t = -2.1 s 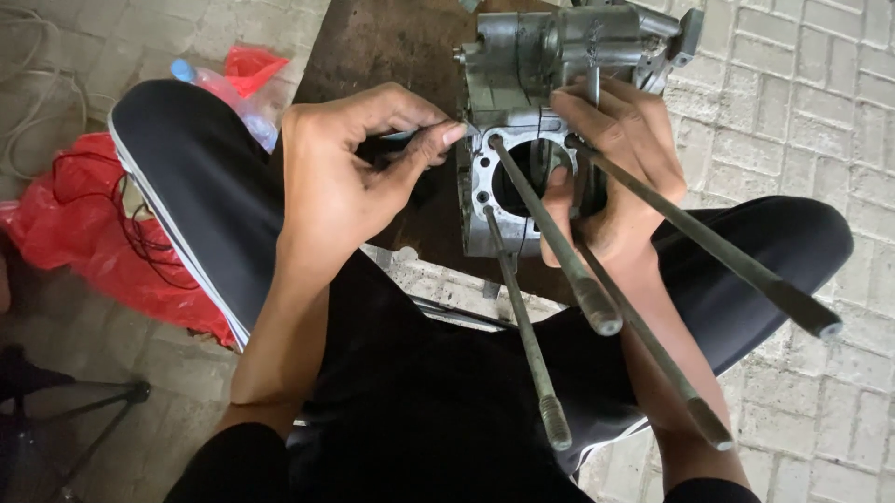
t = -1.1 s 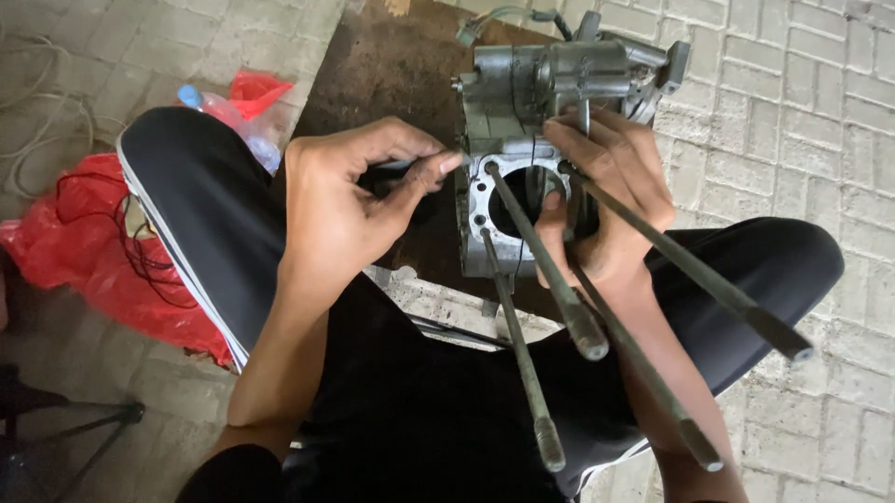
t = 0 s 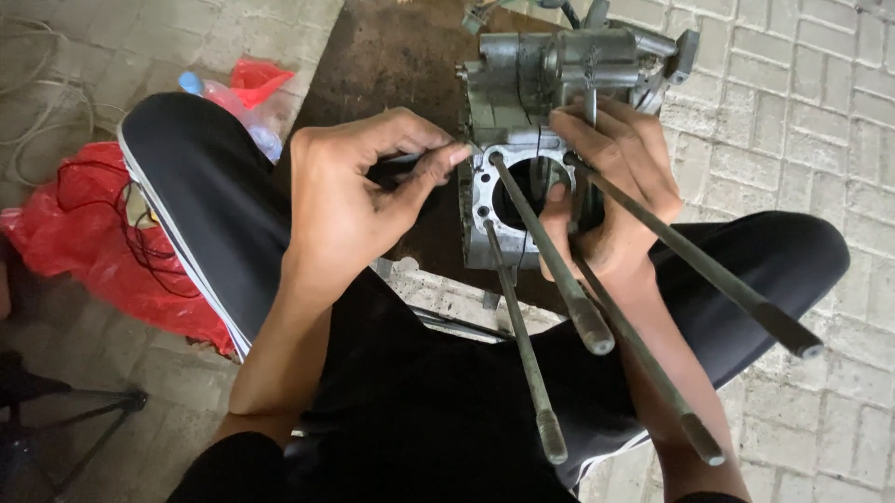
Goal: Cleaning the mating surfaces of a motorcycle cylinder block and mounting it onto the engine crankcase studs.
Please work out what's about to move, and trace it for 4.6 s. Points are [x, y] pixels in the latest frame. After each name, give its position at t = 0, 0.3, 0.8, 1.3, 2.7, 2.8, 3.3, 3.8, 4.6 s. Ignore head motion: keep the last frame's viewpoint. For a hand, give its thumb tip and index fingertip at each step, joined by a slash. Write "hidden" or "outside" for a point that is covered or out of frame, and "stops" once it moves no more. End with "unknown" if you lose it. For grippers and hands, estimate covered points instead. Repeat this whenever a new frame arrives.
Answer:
flat metal scraper blade: [434, 154] [432, 160] [431, 156] [433, 154] [466, 179] [460, 187] [463, 171] stops
left hand: [469, 152]/[452, 154] [466, 157]/[453, 158] [465, 153]/[452, 154] [465, 150]/[451, 157] [461, 162]/[457, 186] [464, 173]/[455, 190] [452, 151]/[452, 176] [444, 148]/[454, 175] [451, 159]/[459, 172]

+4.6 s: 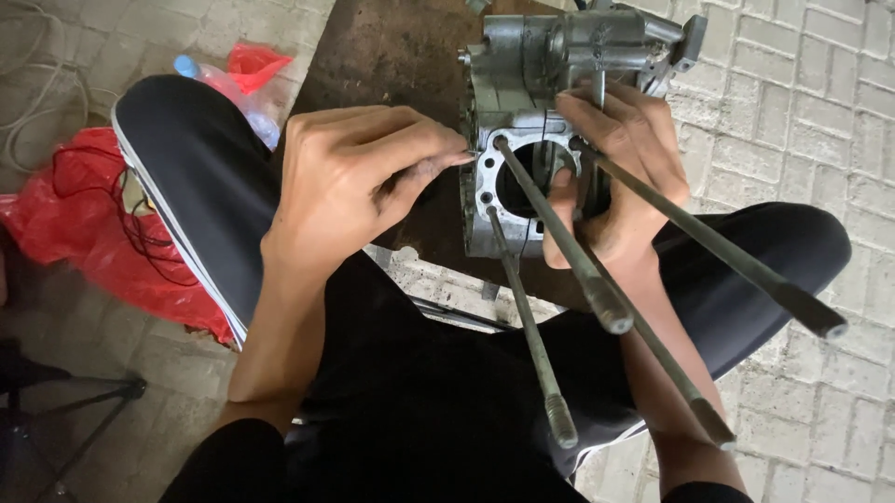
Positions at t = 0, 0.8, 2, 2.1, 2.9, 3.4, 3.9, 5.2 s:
gray metal engine crankcase with four long studs: [545, 129] [566, 121] [551, 122] [551, 120] [560, 119] stops
flat metal scraper blade: [468, 154] [427, 107] [439, 179] [424, 127] [515, 101] [510, 109] [510, 100] [524, 92]
left hand: [454, 142]/[462, 157] [447, 96]/[440, 94] [436, 144]/[439, 137] [426, 133]/[431, 120] [537, 128]/[539, 106] [533, 132]/[530, 120] [539, 114]/[535, 100] [553, 114]/[554, 107]
right hand: [565, 167]/[558, 106] [608, 175]/[587, 108] [604, 173]/[586, 107] [601, 172]/[586, 107] [611, 168]/[593, 110] stops

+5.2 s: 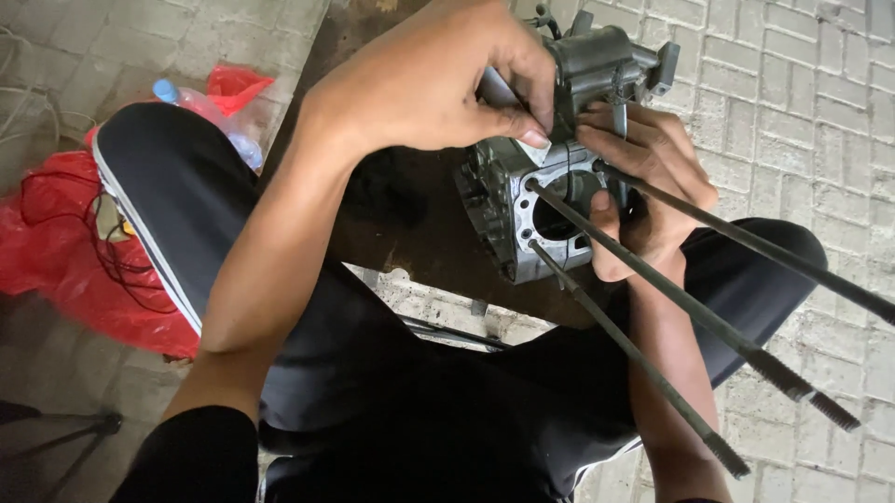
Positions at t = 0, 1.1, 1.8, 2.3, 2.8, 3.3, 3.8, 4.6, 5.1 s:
flat metal scraper blade: [515, 119] [522, 138] [525, 130] [523, 141] [521, 139] [522, 139] [521, 144] [525, 108] [519, 119]
left hand: [543, 140]/[545, 133] [536, 146]/[526, 140] [537, 154]/[536, 149] [510, 127]/[522, 159] [504, 123]/[519, 162] [512, 124]/[518, 155] [506, 130]/[511, 164] [544, 124]/[525, 95] [523, 129]/[524, 120]

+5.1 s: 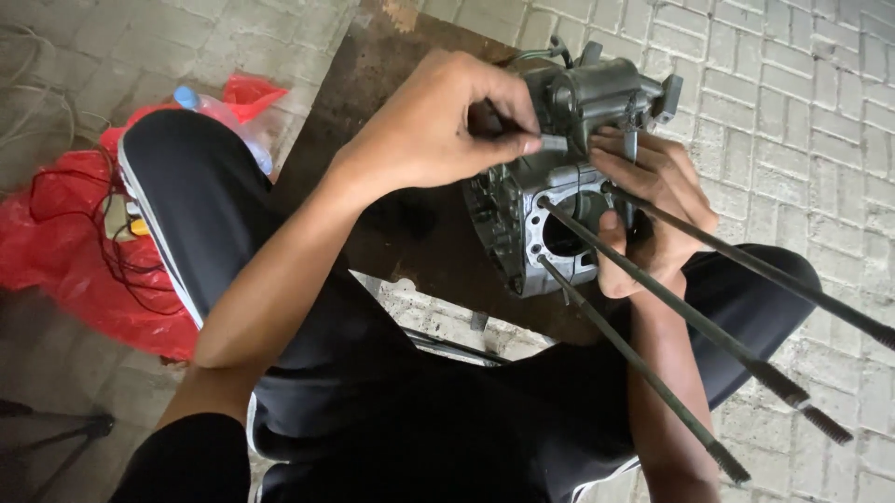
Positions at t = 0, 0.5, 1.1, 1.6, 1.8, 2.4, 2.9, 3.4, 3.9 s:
gray metal engine crankcase with four long studs: [557, 169] [560, 169] [562, 170] [564, 169] [563, 167] [573, 167] stops
flat metal scraper blade: [531, 141] [540, 144] [549, 152] [544, 153] [524, 132] [501, 254] [493, 262] [503, 266] [498, 247]
left hand: [535, 151]/[536, 143] [543, 159]/[548, 150] [549, 158]/[553, 151] [547, 163]/[551, 155] [530, 139]/[524, 140] [518, 264]/[512, 266] [518, 259]/[501, 271] [519, 266]/[495, 277] [512, 256]/[500, 264]

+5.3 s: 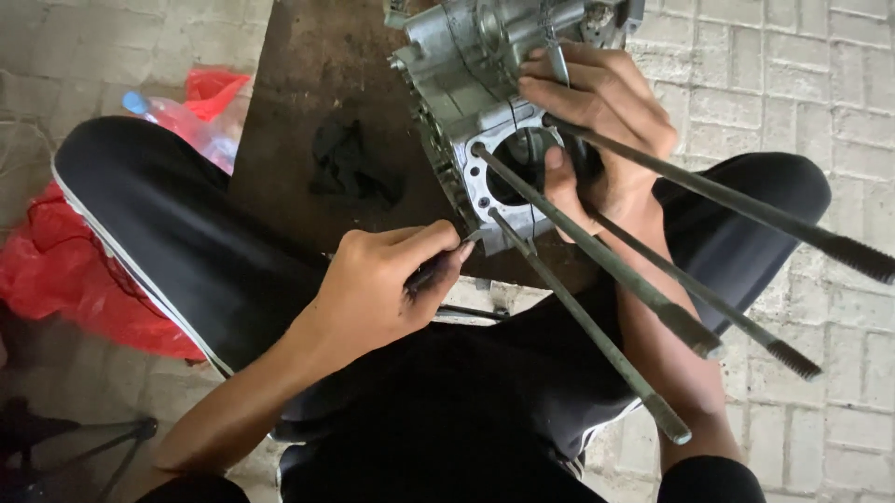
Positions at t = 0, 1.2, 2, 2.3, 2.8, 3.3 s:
gray metal engine crankcase with four long studs: [502, 101] [504, 100] [497, 98] [494, 97] [490, 77] [473, 53]
flat metal scraper blade: [450, 251] [458, 237] [377, 150] [384, 149] [384, 149] hidden
black cloth rag: [351, 162] [351, 162] [351, 162] [337, 158] [249, 95] [294, 201]
left hand: [461, 251]/[441, 270] [465, 239]/[443, 260] [376, 119]/[381, 130] [362, 165]/[306, 122] [238, 75]/[244, 87] [439, 193]/[436, 154]
right hand: [547, 145]/[522, 91] [553, 151]/[523, 89] [546, 142]/[523, 85] [544, 143]/[520, 84] [527, 89]/[504, 35] [510, 39]/[473, 5]

